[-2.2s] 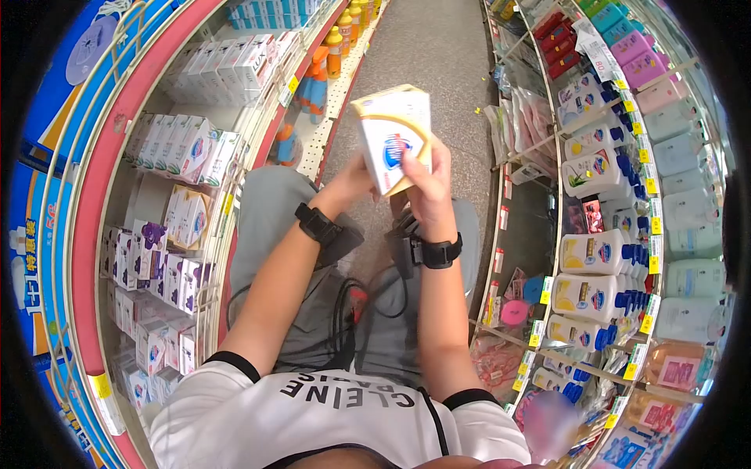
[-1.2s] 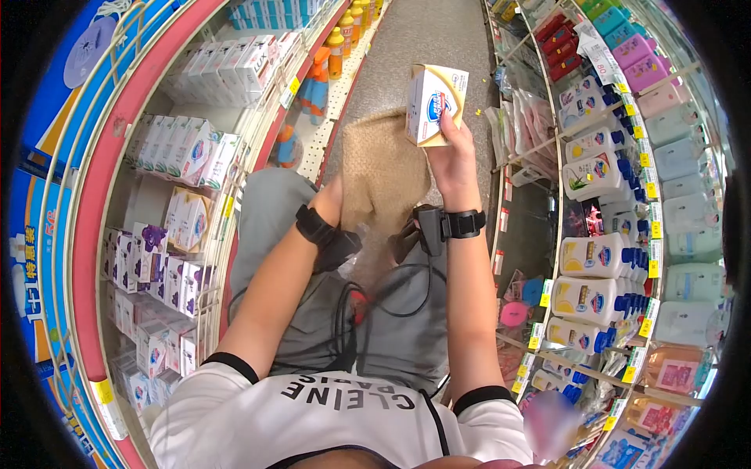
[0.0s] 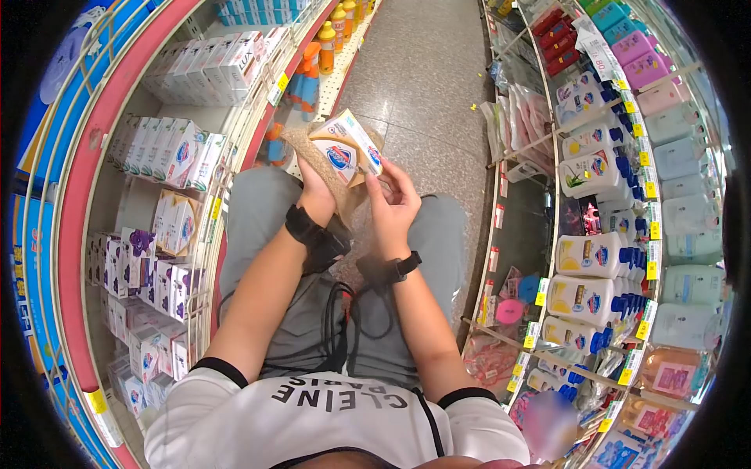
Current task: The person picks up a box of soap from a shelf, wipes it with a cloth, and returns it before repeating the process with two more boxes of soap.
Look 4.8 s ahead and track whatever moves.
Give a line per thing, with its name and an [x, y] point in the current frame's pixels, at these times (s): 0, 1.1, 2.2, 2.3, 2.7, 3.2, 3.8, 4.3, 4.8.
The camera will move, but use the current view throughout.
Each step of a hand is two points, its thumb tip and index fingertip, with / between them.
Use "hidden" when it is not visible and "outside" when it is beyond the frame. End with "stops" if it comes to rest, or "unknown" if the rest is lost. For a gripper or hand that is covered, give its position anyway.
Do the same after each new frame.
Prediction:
white and yellow soap box: [347, 148] [353, 150] [355, 159] [356, 159] [362, 163] [368, 162] [406, 155] [407, 162] [428, 174]
tan cloth: [322, 166] [326, 156] [332, 158] [333, 157] [343, 159] [348, 158] [347, 153] [353, 153] [365, 167]
left hand: [294, 134]/[339, 122] [322, 133]/[358, 137] [321, 132]/[356, 139] [323, 132]/[357, 139] [331, 136]/[359, 148] [346, 141]/[358, 141] [352, 140]/[354, 128] [364, 140]/[367, 136] [345, 130]/[307, 107]
right hand: [369, 179]/[383, 159] [370, 175]/[367, 173] [348, 188]/[358, 187] [349, 190]/[357, 187] [356, 189]/[358, 186] [366, 185]/[360, 181] [417, 185]/[394, 174] [431, 189]/[403, 160] [460, 207]/[431, 160]

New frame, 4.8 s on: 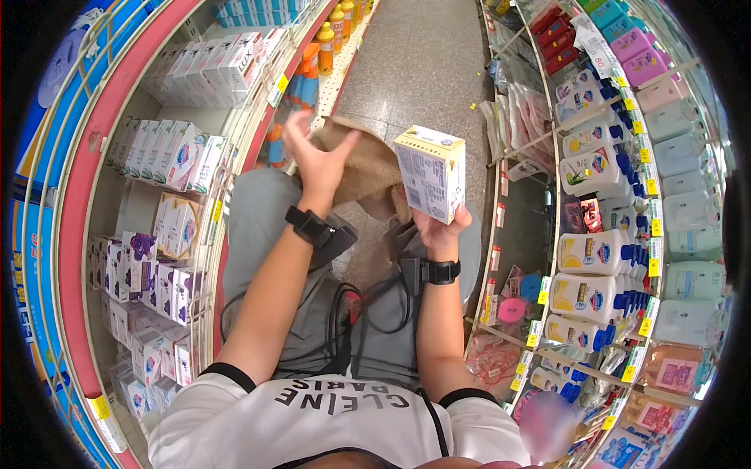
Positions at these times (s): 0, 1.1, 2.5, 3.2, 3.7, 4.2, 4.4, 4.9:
white and yellow soap box: [431, 174] [451, 173] [403, 166] [435, 160] [473, 187] [484, 173] [496, 177] [456, 181]
tan cloth: [367, 168] [390, 199] [373, 203] [368, 182] [401, 231] [398, 203] [390, 226] [407, 223]
left hand: [346, 131]/[308, 108] [368, 167]/[365, 159] [388, 172]/[390, 173] [358, 142]/[364, 140] [406, 213]/[407, 211] [377, 159]/[378, 162] [402, 234]/[396, 241] [415, 199]/[413, 195]
right hand: [462, 206]/[433, 160] [480, 200]/[458, 169] [431, 182]/[401, 181] [452, 181]/[432, 174] [498, 210]/[470, 177] [503, 205]/[492, 175] [511, 209]/[493, 177] [480, 203]/[455, 174]

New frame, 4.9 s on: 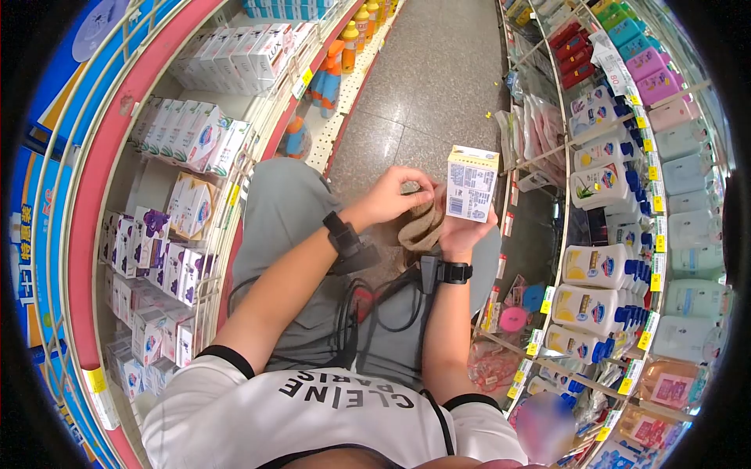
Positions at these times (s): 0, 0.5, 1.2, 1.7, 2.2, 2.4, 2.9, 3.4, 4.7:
white and yellow soap box: [472, 184] [468, 178] [436, 169] [456, 174] [485, 178] [482, 177] [471, 174] [466, 172] [404, 182]
tan cloth: [422, 220] [415, 204] [394, 173] [397, 167] [401, 182] [401, 189] [400, 188] [396, 193] [370, 115]
left hand: [433, 197]/[431, 194] [416, 167]/[416, 165] [399, 145]/[400, 143] [391, 140]/[392, 136] [389, 151]/[389, 147] [384, 157]/[394, 156] [409, 183]/[396, 155] [395, 184]/[386, 173] [380, 130]/[367, 88]
right hand: [494, 206]/[471, 177] [495, 205]/[467, 166] [455, 194]/[428, 179] [472, 202]/[448, 177] [506, 203]/[474, 179] [502, 203]/[469, 179] [495, 198]/[460, 176] [490, 197]/[456, 174] [416, 193]/[425, 210]

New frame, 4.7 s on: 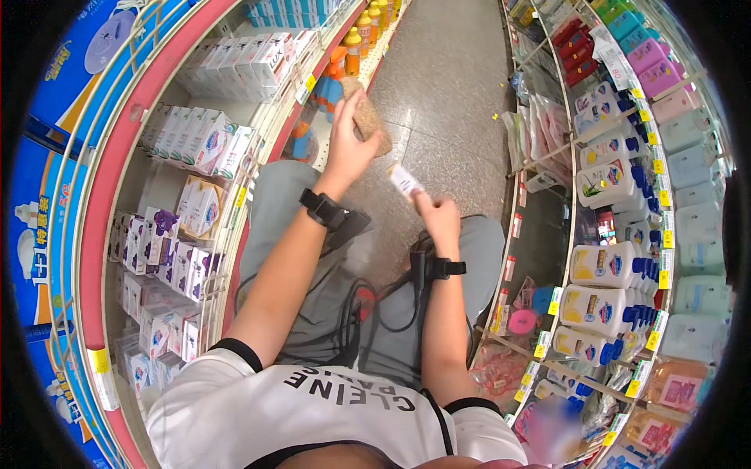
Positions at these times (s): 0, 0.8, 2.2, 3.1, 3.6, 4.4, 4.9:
white and yellow soap box: [406, 183] [358, 156] hidden hidden [406, 167] [438, 176] [457, 182]
tan cloth: [367, 117] [416, 160] [424, 154] [409, 147] [421, 177] [463, 183] [423, 189]
left hand: [378, 131]/[363, 91] [414, 172]/[410, 124] [422, 176]/[411, 124] [403, 162]/[372, 106] [405, 187]/[402, 134] [413, 218]/[410, 218] [433, 208]/[433, 184]
right hand: [417, 193]/[428, 210] [381, 189]/[377, 201] [413, 189]/[434, 182] [431, 180]/[427, 182] [430, 173]/[438, 166] [477, 177]/[465, 170] [480, 187]/[462, 166]

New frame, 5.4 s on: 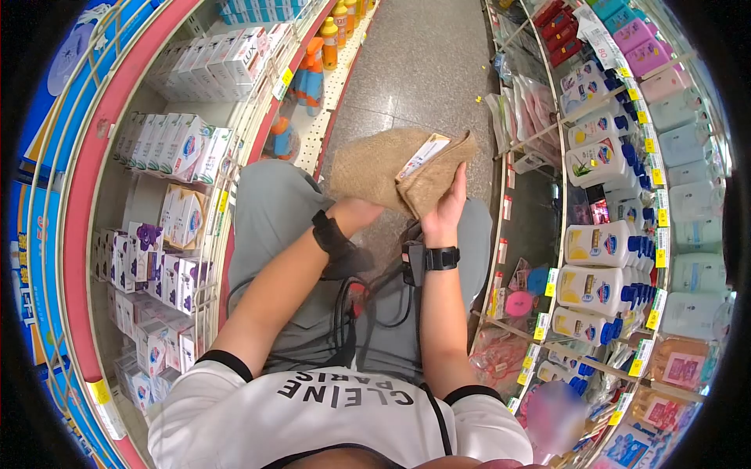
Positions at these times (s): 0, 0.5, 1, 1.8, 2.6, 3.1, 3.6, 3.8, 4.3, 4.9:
white and yellow soap box: [422, 158] [443, 175] [409, 154] [433, 154] [407, 160] hidden hidden hidden hidden hidden
tan cloth: [397, 171] [406, 176] [399, 165] [370, 153] [362, 149] [400, 164] [396, 151] [394, 149] [404, 155] [406, 159]
left hand: [397, 194]/[400, 167] [398, 210]/[402, 186] [385, 177]/[391, 158] [393, 178]/[395, 155] [389, 183]/[389, 158] [392, 159]/[382, 132] [386, 149]/[367, 142] [386, 144]/[372, 137] [389, 143]/[381, 134] [383, 151]/[360, 132]
right hand: [464, 166]/[445, 148] [463, 177]/[446, 159] [474, 175]/[456, 155] [437, 163]/[459, 147] [404, 169]/[427, 146] [389, 174]/[385, 166] [409, 167]/[404, 154] [407, 166]/[405, 155] [424, 169]/[404, 159] [424, 174]/[412, 162]

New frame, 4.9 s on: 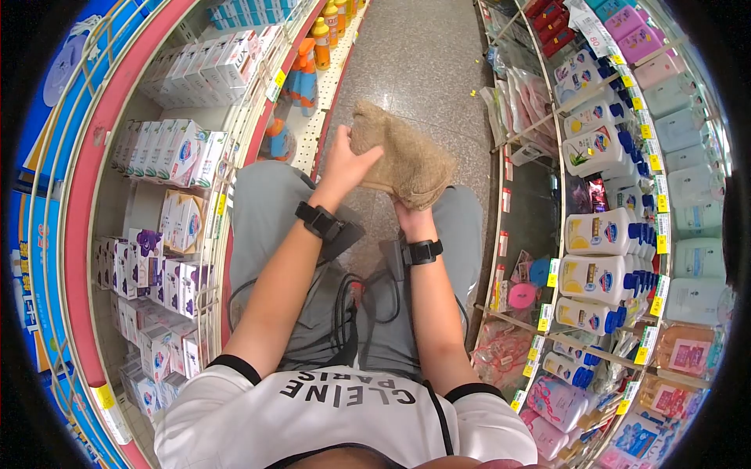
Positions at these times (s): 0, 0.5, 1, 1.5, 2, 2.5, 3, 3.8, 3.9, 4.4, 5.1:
tan cloth: [401, 155] [398, 157] [411, 170] [410, 174] [370, 146] [393, 169] [399, 179] [380, 153] [382, 153] [391, 160] [415, 162]
left hand: [377, 147]/[354, 130] [380, 151]/[381, 143] [387, 174]/[391, 152] [392, 178]/[398, 142] [377, 155]/[373, 134] [413, 176]/[407, 151] [404, 190]/[403, 154] [391, 145]/[380, 136] [387, 142]/[385, 136] [391, 147]/[381, 135] [365, 132]/[382, 143]
right hand: [419, 169]/[408, 157] [418, 165]/[408, 152] [439, 167]/[425, 149] [432, 153]/[419, 137] [454, 164]/[441, 156] [430, 152]/[424, 138] [427, 173]/[416, 181] [402, 165]/[414, 144] [398, 161]/[407, 142] [411, 162]/[389, 152] [447, 163]/[417, 147]

